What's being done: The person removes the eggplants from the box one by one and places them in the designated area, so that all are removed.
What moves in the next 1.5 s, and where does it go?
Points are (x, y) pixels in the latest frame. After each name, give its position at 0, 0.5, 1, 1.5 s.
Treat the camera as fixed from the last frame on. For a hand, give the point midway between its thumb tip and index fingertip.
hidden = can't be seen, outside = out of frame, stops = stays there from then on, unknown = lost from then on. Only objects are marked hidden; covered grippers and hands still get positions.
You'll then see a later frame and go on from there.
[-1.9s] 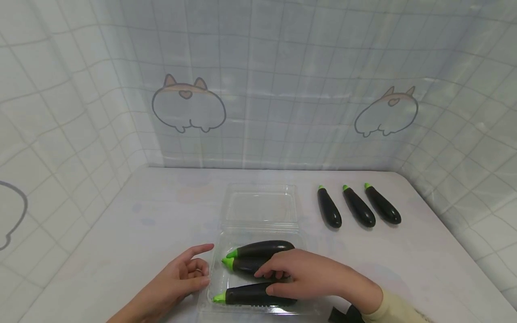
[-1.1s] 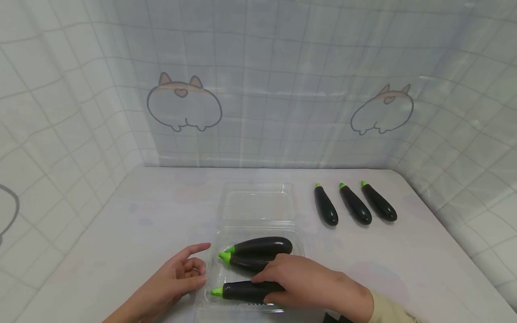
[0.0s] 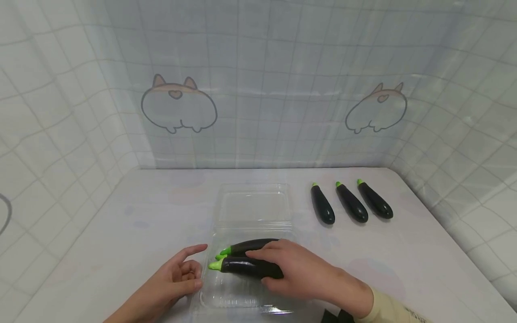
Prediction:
dark eggplant with green stem: (253, 267) (255, 261) (262, 249) (275, 232)
right hand: (248, 271) (252, 266) (257, 254) (268, 241)

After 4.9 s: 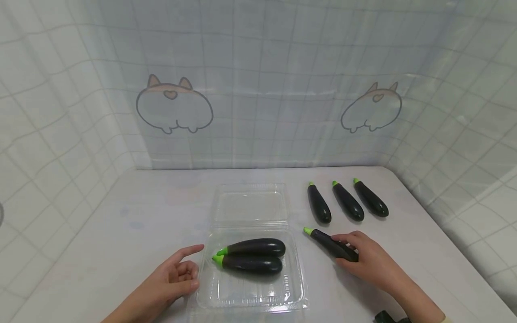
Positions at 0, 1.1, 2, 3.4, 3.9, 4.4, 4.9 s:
right hand: (328, 252) (327, 254) (326, 253) (274, 237) (252, 247) (239, 265) (236, 274)

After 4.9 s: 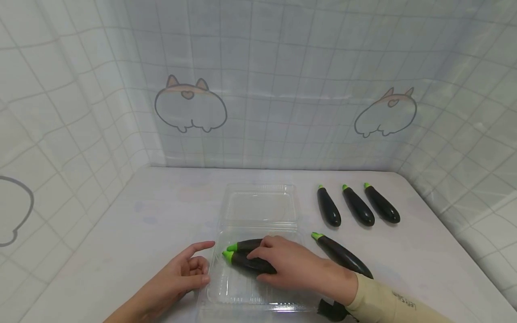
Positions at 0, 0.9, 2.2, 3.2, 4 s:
dark eggplant with green stem: (257, 265) (256, 273) (287, 239) (348, 231) (370, 242)
right hand: (246, 272) (245, 281) (282, 245) (340, 235) (362, 241)

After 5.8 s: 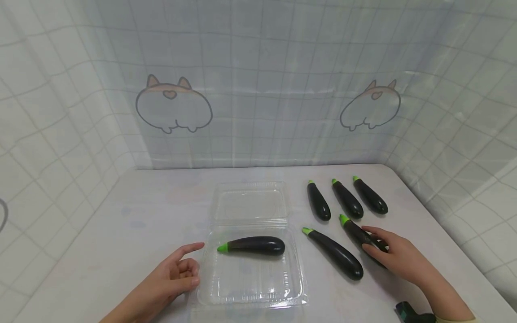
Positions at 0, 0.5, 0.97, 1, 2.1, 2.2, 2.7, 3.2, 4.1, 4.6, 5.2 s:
dark eggplant with green stem: (254, 245) (254, 245) (254, 245) (254, 245) (254, 245) (254, 245) (254, 245) (252, 246) (250, 251) (253, 241) (280, 224)
right hand: (356, 239) (357, 238) (358, 237) (359, 236) (306, 218) (297, 219) (262, 232) (248, 251) (248, 256) (251, 246) (277, 230)

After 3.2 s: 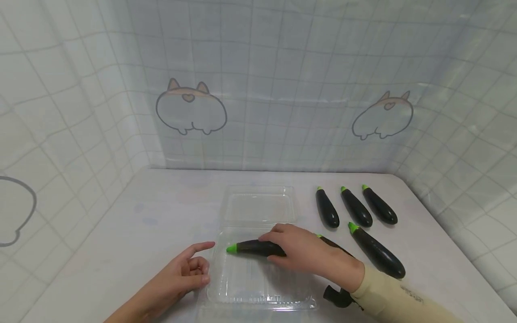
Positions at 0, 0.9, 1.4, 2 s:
dark eggplant with green stem: (261, 249) (259, 254) (262, 244) (289, 228)
right hand: (257, 253) (257, 258) (261, 249) (287, 234)

